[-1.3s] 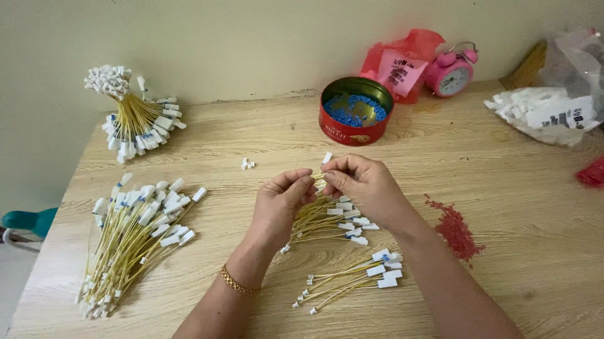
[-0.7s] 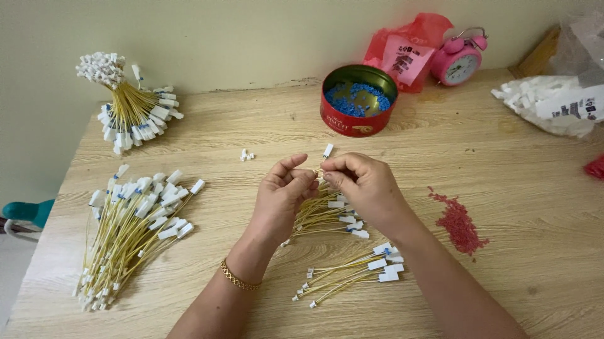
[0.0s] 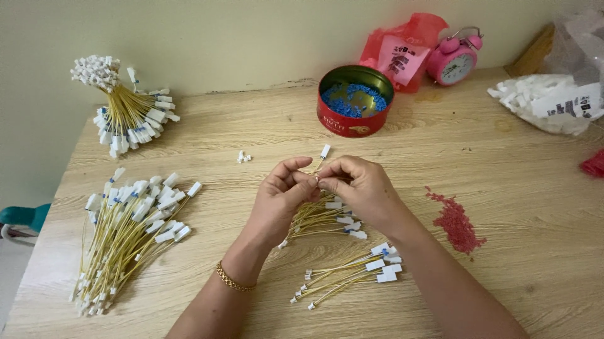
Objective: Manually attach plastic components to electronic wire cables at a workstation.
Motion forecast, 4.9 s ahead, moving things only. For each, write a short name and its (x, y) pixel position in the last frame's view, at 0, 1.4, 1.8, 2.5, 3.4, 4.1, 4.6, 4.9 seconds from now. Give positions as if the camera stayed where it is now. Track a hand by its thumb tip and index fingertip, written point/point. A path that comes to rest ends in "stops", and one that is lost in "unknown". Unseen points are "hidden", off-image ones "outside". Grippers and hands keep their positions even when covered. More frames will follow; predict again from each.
yellow wire with white connectors: (315, 180) (332, 260) stops
yellow wire with white connectors: hidden hidden (311, 173) (311, 170) (311, 174) (325, 176) (329, 185) (333, 185)
left hand: (311, 182)/(310, 162) (296, 179)/(293, 171) (304, 182)/(303, 173) (305, 176)/(301, 173) (298, 167)/(301, 162) (317, 175)/(316, 162) (321, 180)/(320, 161) (328, 184)/(330, 165)
right hand: (321, 181)/(320, 175) (394, 204)/(389, 199) (438, 186)/(439, 184) (430, 171)/(433, 173) (323, 181)/(315, 175) (329, 178)/(328, 168) (335, 187)/(331, 180) (337, 186)/(332, 182)

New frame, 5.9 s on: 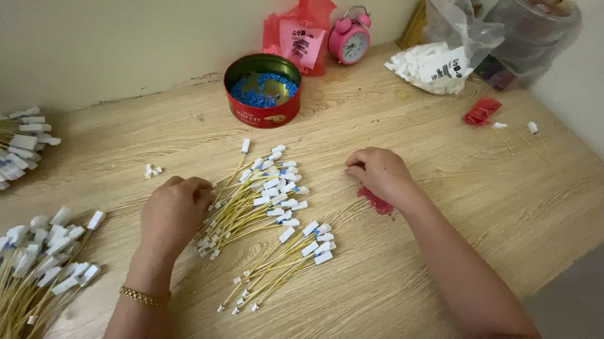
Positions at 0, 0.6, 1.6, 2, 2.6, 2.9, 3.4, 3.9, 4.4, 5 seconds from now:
yellow wire with white connectors: (221, 187) (221, 184) (208, 160) (212, 167) (227, 176) (233, 176) (230, 196) hidden hidden hidden
yellow wire with white connectors: hidden hidden hidden hidden hidden hidden hidden (204, 183) (219, 170) (229, 170)
left hand: (213, 193)/(207, 188) (207, 194)/(205, 191) (188, 163)/(192, 156) (204, 167)/(203, 150) (219, 174)/(218, 154) (221, 177)/(217, 151) (207, 181)/(208, 160) (187, 188)/(185, 188) (191, 170)/(192, 167) (211, 169)/(214, 162)
right hand: (349, 170)/(350, 165) (333, 161)/(339, 160) (232, 171)/(225, 162) (219, 172)/(213, 163) (229, 178)/(230, 171) (245, 177)/(237, 171) (240, 201)/(234, 199) (266, 267)/(264, 261) (347, 164)/(353, 162) (320, 152)/(325, 154)

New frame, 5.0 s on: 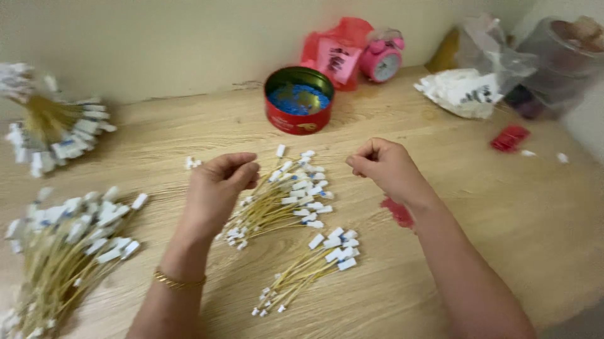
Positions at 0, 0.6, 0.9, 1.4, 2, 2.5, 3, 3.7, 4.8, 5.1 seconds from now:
yellow wire with white connectors: (267, 169) (270, 167) (270, 170) (273, 171) (272, 176) (272, 174) (272, 252) hidden hidden hidden
yellow wire with white connectors: hidden hidden hidden hidden hidden hidden hidden (259, 156) (250, 153) (247, 161)
left hand: (252, 165)/(254, 160) (257, 165)/(263, 160) (259, 166)/(260, 154) (264, 168)/(264, 152) (265, 172)/(265, 153) (266, 175)/(266, 151) (246, 183)/(244, 173) (246, 168)/(243, 168) (226, 153)/(230, 149) (229, 152)/(229, 147)
right hand: (351, 160)/(355, 163) (279, 168)/(276, 165) (280, 169)/(274, 162) (277, 171)/(276, 162) (275, 180)/(275, 174) (276, 174)/(270, 172) (281, 240)/(279, 238) (376, 177)/(380, 175) (281, 163)/(274, 156) (267, 164)/(262, 158)

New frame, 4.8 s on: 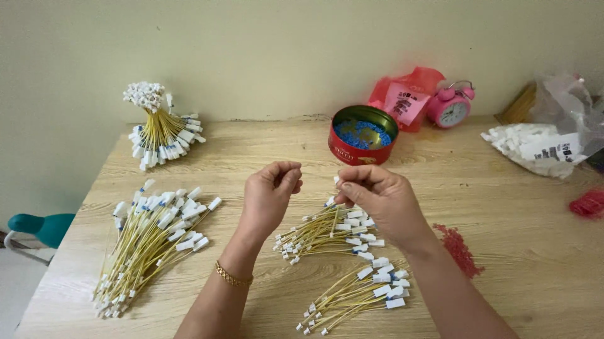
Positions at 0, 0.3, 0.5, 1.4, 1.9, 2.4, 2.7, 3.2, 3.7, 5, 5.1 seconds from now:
yellow wire with white connectors: (319, 172) (317, 179) (323, 171) (335, 190) (335, 203) hidden hidden hidden hidden hidden hidden
yellow wire with white connectors: hidden hidden hidden hidden hidden hidden (317, 203) (320, 195) (324, 196) (329, 184) (332, 186)
left hand: (297, 169)/(301, 166) (302, 169)/(302, 164) (313, 172)/(315, 167) (325, 187)/(324, 170) (322, 206)/(322, 187) (308, 229)/(298, 226) (304, 207)/(297, 204) (305, 196)/(301, 191) (307, 199)/(305, 192) (317, 188)/(316, 185) (319, 187)/(320, 182)
right hand: (347, 185)/(342, 178) (335, 184)/(330, 178) (331, 183)/(329, 175) (342, 193)/(337, 188) (342, 205)/(340, 202) (402, 227)/(399, 223) (437, 223)/(446, 224) (434, 212)/(435, 209) (426, 219)/(432, 221) (347, 195)/(339, 189) (347, 196)/(340, 186)

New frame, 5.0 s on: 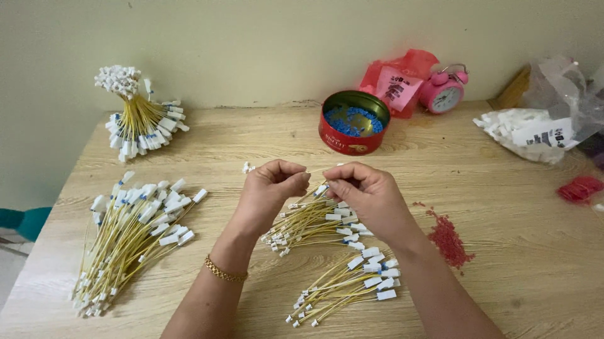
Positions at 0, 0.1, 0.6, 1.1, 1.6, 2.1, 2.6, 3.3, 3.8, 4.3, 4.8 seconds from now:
yellow wire with white connectors: (316, 171) (319, 173) (326, 178) (326, 181) (328, 183) (327, 182) (328, 183) (330, 177) (323, 277) stops
left hand: (304, 175)/(303, 172) (306, 174)/(308, 169) (312, 170)/(318, 174) (314, 174)/(314, 170) (319, 176)/(318, 172) (316, 177)/(314, 170) (318, 176)/(318, 171) (319, 172)/(321, 164) (301, 203)/(292, 198) (295, 202)/(290, 198) (286, 183)/(281, 184)
right hand: (335, 182)/(327, 176) (334, 183)/(328, 173) (332, 183)/(330, 173) (330, 183)/(328, 173) (331, 184)/(334, 178) (331, 185)/(331, 180) (330, 184)/(331, 177) (335, 180)/(334, 175) (356, 236)/(349, 227) (413, 200)/(415, 197) (419, 191)/(421, 192)

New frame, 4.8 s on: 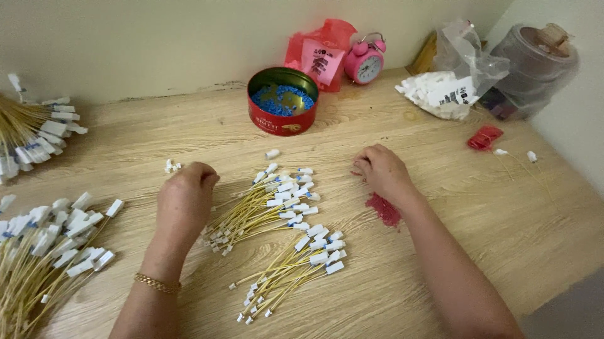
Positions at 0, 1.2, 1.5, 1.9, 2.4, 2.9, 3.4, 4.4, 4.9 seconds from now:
yellow wire with white connectors: (233, 173) (243, 168) (247, 172) (250, 167) (255, 166) (256, 166) (259, 168) (259, 174) (256, 166)
left hand: (216, 177)/(212, 179) (223, 166)/(222, 165) (226, 160)/(229, 156) (237, 162)/(237, 153) (243, 163)/(242, 152) (245, 164)/(242, 151) (249, 165)/(246, 151) (251, 168)/(248, 148) (247, 163)/(247, 138)
right hand: (355, 163)/(357, 164) (353, 167)/(359, 168) (312, 154)/(314, 155) (266, 161)/(263, 160) (267, 164)/(264, 159) (265, 164)/(263, 154) (266, 166)/(262, 160) (263, 174)/(261, 168) (262, 166)/(256, 161)

